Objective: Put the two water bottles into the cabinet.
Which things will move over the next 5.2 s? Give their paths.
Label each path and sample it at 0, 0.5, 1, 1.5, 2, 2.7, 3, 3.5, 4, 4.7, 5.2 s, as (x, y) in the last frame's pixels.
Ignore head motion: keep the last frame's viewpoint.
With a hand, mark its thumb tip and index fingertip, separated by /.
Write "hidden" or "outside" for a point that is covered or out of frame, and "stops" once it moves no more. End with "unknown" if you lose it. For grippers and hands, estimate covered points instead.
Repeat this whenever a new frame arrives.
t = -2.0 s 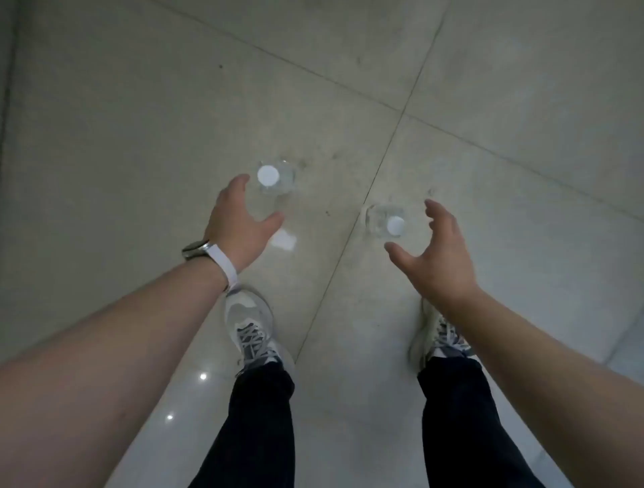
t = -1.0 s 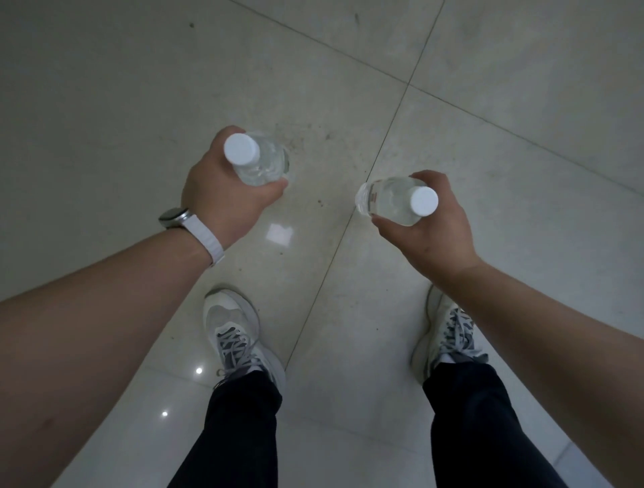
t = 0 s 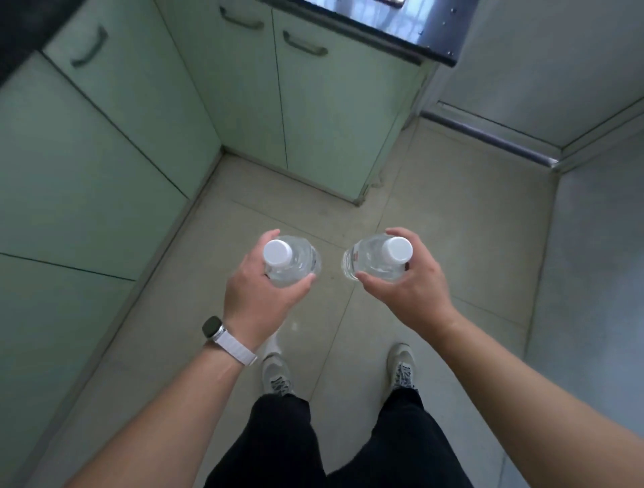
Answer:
white-capped water bottle with red label: (291, 260) (82, 236) outside hidden hidden hidden hidden hidden hidden hidden hidden
white-capped water bottle with red label: (376, 258) (232, 206) (181, 15) outside hidden hidden hidden hidden hidden hidden hidden
left hand: (312, 277)/(280, 233) (146, 267)/(59, 174) (73, 140)/outside unknown
right hand: (358, 274)/(384, 234) (202, 240)/(242, 132) (147, 40)/outside outside unknown

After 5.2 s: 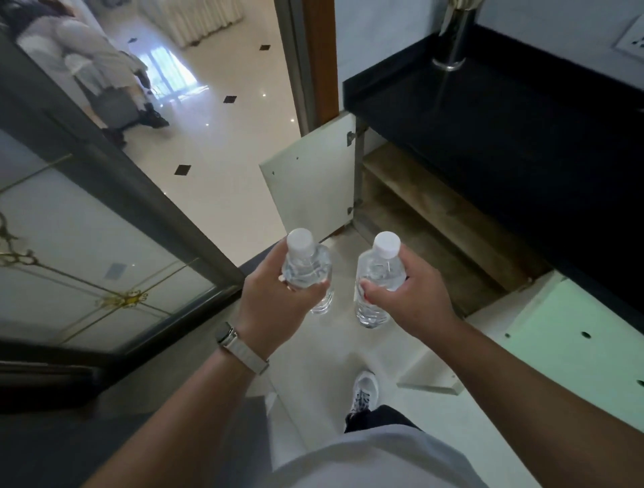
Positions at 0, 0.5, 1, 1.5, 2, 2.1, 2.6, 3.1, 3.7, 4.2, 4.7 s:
white-capped water bottle with red label: (307, 269) (332, 187) (330, 124) (353, 135) (378, 195) (381, 201) (392, 207) (413, 185) (431, 179) (434, 175) (448, 161)
white-capped water bottle with red label: (379, 279) (394, 183) (362, 134) (389, 148) (407, 204) (407, 212) (413, 225) (438, 206) (458, 199) (466, 196) (474, 182)
left hand: (330, 276)/(308, 244) (343, 211)/(339, 184) (344, 157)/(346, 131) (359, 164)/(364, 142) (381, 211)/(382, 198) (384, 216)/(385, 202) (397, 211)/(397, 195) (419, 187)/(421, 171) (439, 178)/(438, 162) (431, 199)/(429, 180) (445, 184)/(441, 167)
right hand: (362, 284)/(376, 255) (386, 210)/(406, 189) (369, 170)/(396, 160) (390, 179)/(412, 172) (409, 219)/(423, 214) (411, 225)/(424, 220) (419, 227)/(432, 220) (440, 200)/(454, 193) (461, 188)/(477, 181) (449, 207)/(470, 199) (461, 196)/(471, 188)

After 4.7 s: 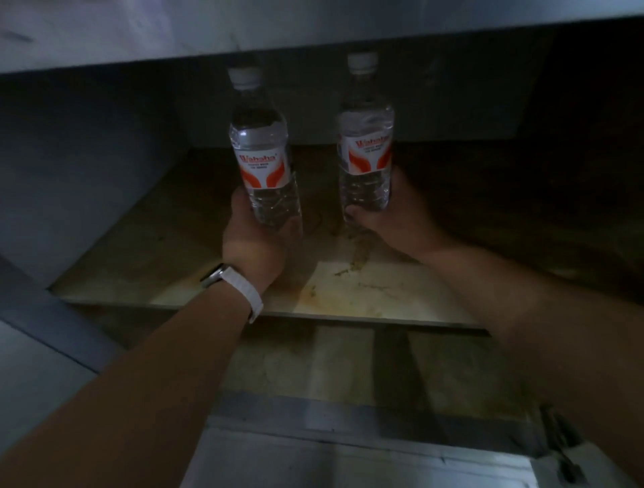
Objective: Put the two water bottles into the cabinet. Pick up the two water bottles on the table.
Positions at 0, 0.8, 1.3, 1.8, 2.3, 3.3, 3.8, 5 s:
white-capped water bottle with red label: (263, 156) (251, 167) (251, 167) hidden hidden hidden hidden hidden
white-capped water bottle with red label: (365, 144) (338, 153) (338, 153) hidden hidden hidden hidden hidden
left hand: (297, 213)/(258, 185) (285, 266)/(273, 228) (151, 406)/(151, 349) unknown
right hand: (348, 213)/(360, 176) (338, 254)/(347, 214) (219, 373)/(242, 314) unknown

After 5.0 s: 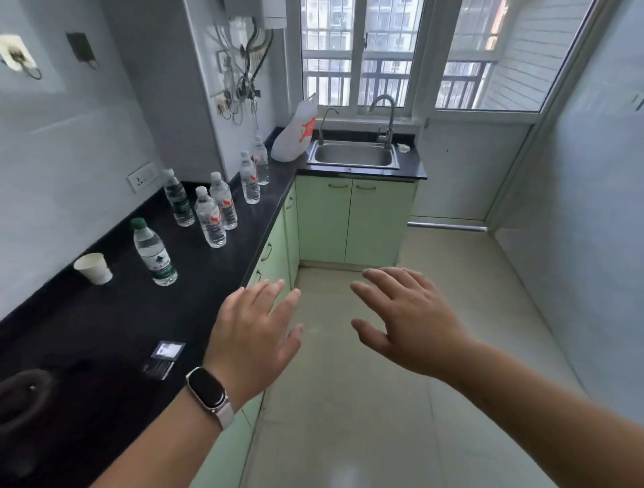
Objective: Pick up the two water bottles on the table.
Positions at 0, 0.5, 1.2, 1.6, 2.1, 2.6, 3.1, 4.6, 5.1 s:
green-capped water bottle: (154, 253) (154, 253) (154, 253) (154, 253) (154, 253) (154, 253) (153, 255) (162, 271) (274, 299)
white-capped water bottle with red label: (209, 218) (209, 218) (209, 218) (209, 218) (209, 218) (209, 218) (210, 219) (179, 225) (223, 269)
left hand: (295, 325)/(287, 298) (251, 268)/(248, 253) (301, 199)/(292, 193) (278, 196)/(267, 192) (222, 206)/(211, 207) (182, 228)/(169, 233) (165, 239)/(144, 245) (170, 243)/(149, 254) (273, 270)/(267, 280)
right hand: (359, 324)/(362, 292) (301, 255)/(309, 234) (334, 193)/(332, 184) (311, 190)/(308, 183) (262, 185)/(257, 181) (225, 202)/(219, 191) (211, 211)/(200, 197) (193, 216)/(170, 199) (244, 256)/(217, 246)

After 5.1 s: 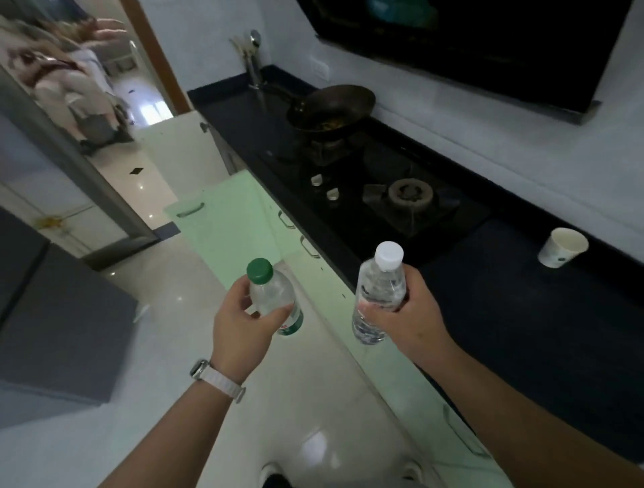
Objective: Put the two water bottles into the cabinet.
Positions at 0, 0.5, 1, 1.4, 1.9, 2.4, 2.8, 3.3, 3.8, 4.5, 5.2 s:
green-capped water bottle: (275, 297) (100, 322) (8, 331) (12, 267) (17, 207) (14, 184) (38, 159) (89, 130) (123, 108) (153, 103) (198, 147)
white-capped water bottle with red label: (379, 294) (158, 307) (64, 289) (70, 231) (79, 174) (48, 156) (63, 140) (116, 116) (148, 105) (153, 95) (202, 146)
left hand: (290, 305)/(268, 275) (105, 331)/(80, 307) (19, 335)/outside (24, 269)/(5, 251) (28, 209)/(11, 198) (21, 184)/(13, 174) (47, 164)/(38, 149) (96, 136)/(94, 126) (131, 119)/(126, 105) (158, 113)/(158, 102) (202, 155)/(205, 147)
right hand: (360, 308)/(380, 272) (140, 325)/(162, 288) (50, 307)/(69, 275) (57, 246)/(73, 218) (69, 187)/(84, 167) (46, 167)/(58, 150) (63, 150)/(76, 136) (115, 126)/(123, 116) (147, 114)/(157, 107) (155, 106)/(165, 101) (204, 155)/(213, 150)

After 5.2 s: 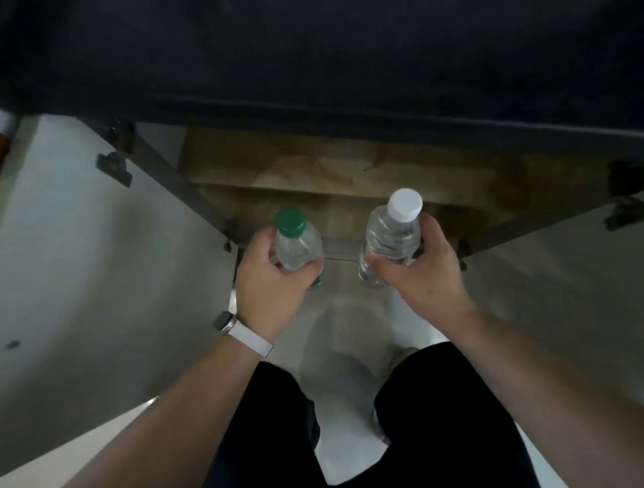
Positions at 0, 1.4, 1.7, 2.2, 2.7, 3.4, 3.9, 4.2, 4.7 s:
green-capped water bottle: (298, 248) (350, 141) (351, 137) (350, 121) (354, 106) (354, 127) hidden hidden hidden
white-capped water bottle with red label: (390, 237) (417, 143) (419, 146) (414, 120) (410, 105) (408, 129) hidden hidden hidden
left hand: (324, 260)/(298, 227) (366, 139)/(351, 109) (358, 161)/(342, 129) (357, 166)/(337, 132) (360, 155)/(337, 122) (349, 213)/(346, 183) (355, 274)/(341, 242) (489, 281)/(446, 217) unknown
right hand: (364, 257)/(398, 213) (398, 140)/(425, 114) (390, 164)/(423, 131) (383, 165)/(407, 139) (384, 149)/(405, 126) (377, 202)/(388, 175) (425, 258)/(432, 225) outside/(602, 216) unknown

